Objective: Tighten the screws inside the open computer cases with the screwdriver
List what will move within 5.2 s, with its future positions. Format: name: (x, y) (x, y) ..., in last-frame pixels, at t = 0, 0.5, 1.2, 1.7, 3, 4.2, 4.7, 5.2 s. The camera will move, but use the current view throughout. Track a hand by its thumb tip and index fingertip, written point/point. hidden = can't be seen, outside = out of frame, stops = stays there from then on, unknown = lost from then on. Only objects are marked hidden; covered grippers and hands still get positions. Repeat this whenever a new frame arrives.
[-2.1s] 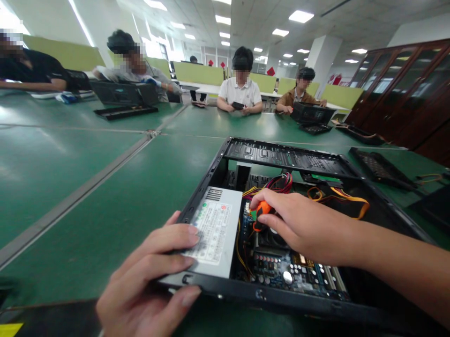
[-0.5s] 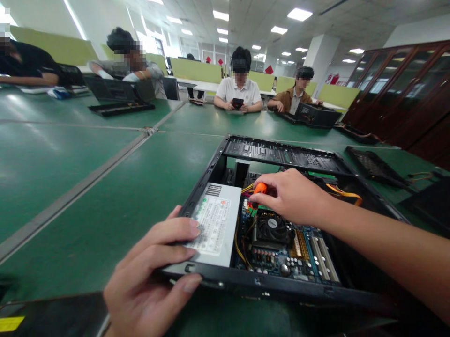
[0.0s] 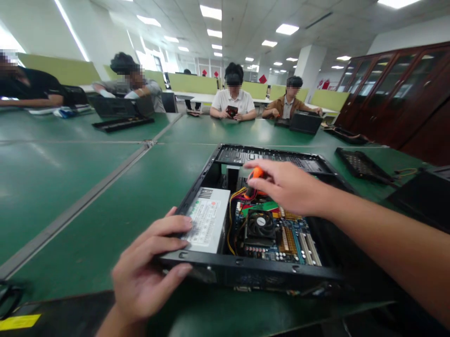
orange and black screwdriver: (256, 178) outside (314, 235) hidden (302, 211) hidden hidden (399, 284)
black computer case with silver power supply: (264, 220) (305, 228) (254, 207) (187, 179) (4, 187) stops
black computer case with black-and-yellow labelled power supply: (425, 201) (425, 201) (425, 201) (425, 201) (425, 201) (425, 201) (325, 226) (263, 224)
black perforated case front panel: hidden hidden hidden hidden hidden (324, 164) (322, 157) (291, 157)
left hand: (184, 260)/(184, 249) (259, 251)/(257, 235) (238, 209)/(229, 195) (229, 170)/(210, 180) (142, 184)/(115, 154) (329, 225)/(332, 208) (282, 194)/(276, 202) (249, 192)/(251, 174)
right hand: (252, 179)/(244, 167) (405, 299)/(415, 252) (301, 247)/(315, 195) (231, 213)/(243, 170) (285, 196)/(284, 178) unknown

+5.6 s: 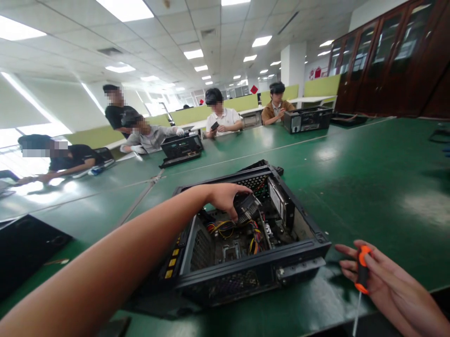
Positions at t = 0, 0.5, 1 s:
round CPU cooler fan: (247, 206) (231, 233) (236, 244)
left hand: (237, 221)/(252, 192) (230, 263)/(234, 222) (236, 269)/(239, 228)

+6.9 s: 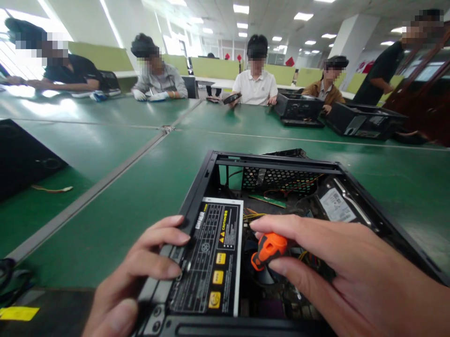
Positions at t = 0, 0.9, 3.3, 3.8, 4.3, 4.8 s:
orange and black screwdriver: (267, 252) (269, 197) (315, 253) (215, 216) (288, 252) (289, 244)
black computer case with black-and-yellow labelled power supply: (281, 245) (274, 247) hidden (46, 219) (82, 173) (78, 167)
black perforated case front panel: (285, 154) (285, 154) (401, 198) (246, 154) (227, 146) (232, 145)
left hand: (138, 297)/(171, 281) (137, 301)/(171, 281) (318, 234)/(293, 252) (196, 189)/(183, 185) (159, 172)/(142, 168) (164, 170)/(139, 160)
right hand: (289, 257)/(258, 241) (282, 204)/(261, 185) (300, 283)/(305, 211) (191, 250)/(215, 182) (272, 267)/(263, 229) (276, 254)/(267, 226)

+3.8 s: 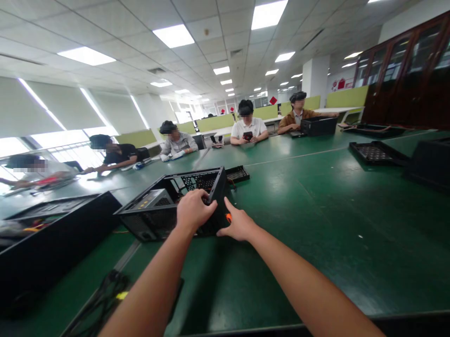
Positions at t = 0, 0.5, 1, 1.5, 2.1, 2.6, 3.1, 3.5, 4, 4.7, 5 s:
orange and black screwdriver: (229, 218) (282, 234) (282, 229) (282, 230) (284, 227) (270, 224) (263, 224) (280, 228) (273, 217) (267, 222) (266, 219)
black computer case with black-and-yellow labelled power supply: (176, 204) (172, 198) (173, 195) (159, 194) (145, 211) stops
black perforated case front panel: (234, 175) (227, 175) (229, 173) (216, 172) (149, 195) stops
left hand: (215, 202)/(208, 202) (194, 198)/(185, 199) (197, 196)/(183, 194) (182, 198)/(166, 196) (257, 218)/(255, 207) (266, 227)/(265, 219) (265, 229)/(265, 224) (274, 239)/(275, 232) (267, 227)/(266, 222) (263, 230)/(262, 226) (261, 224)/(260, 223)
right hand: (218, 239)/(226, 198) (270, 242)/(263, 223) (272, 235)/(266, 222) (273, 238)/(265, 224) (277, 237)/(266, 220) (275, 238)/(264, 221) (275, 221)/(276, 225) (277, 216)/(283, 219) (289, 205)/(289, 208) (280, 212)/(283, 215) (282, 208)/(286, 214)

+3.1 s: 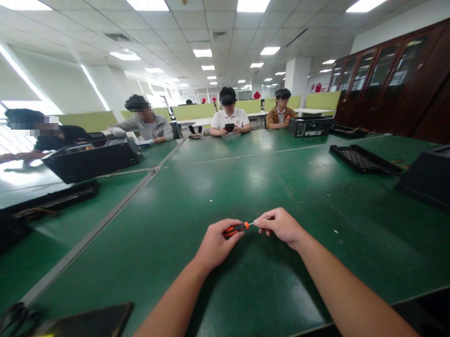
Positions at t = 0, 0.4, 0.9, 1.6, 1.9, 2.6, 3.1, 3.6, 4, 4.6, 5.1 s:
orange and black screwdriver: (240, 227) (260, 233) (251, 219) (245, 225) (244, 222) (239, 220) (244, 234) (237, 227) (239, 234) (237, 225) (255, 240)
left hand: (243, 233)/(243, 227) (252, 245)/(253, 236) (244, 232)/(244, 224) (240, 234)/(239, 230) (237, 229)/(236, 227) (234, 226)/(233, 223) (246, 244)/(244, 234) (232, 230)/(234, 220) (239, 240)/(243, 227) (241, 229)/(236, 216) (245, 257)/(267, 243)
right hand: (254, 223)/(255, 228) (257, 219)/(263, 222) (271, 206)/(270, 208) (260, 212)/(263, 216) (262, 209)/(266, 215) (259, 216)/(264, 222) (257, 222)/(261, 226) (255, 235)/(254, 235) (256, 235)/(256, 236) (254, 238)/(252, 237) (268, 225)/(249, 210)

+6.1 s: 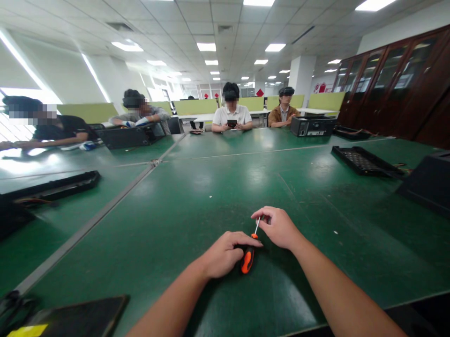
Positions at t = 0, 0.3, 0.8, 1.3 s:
orange and black screwdriver: (250, 250) (252, 245) (251, 236) (250, 248)
left hand: (237, 259)/(263, 250) (240, 256)/(264, 242) (238, 257)/(259, 226) (240, 256)/(261, 243)
right hand: (260, 222)/(251, 220) (257, 222)/(247, 215) (258, 233)/(246, 228) (259, 226)/(243, 215)

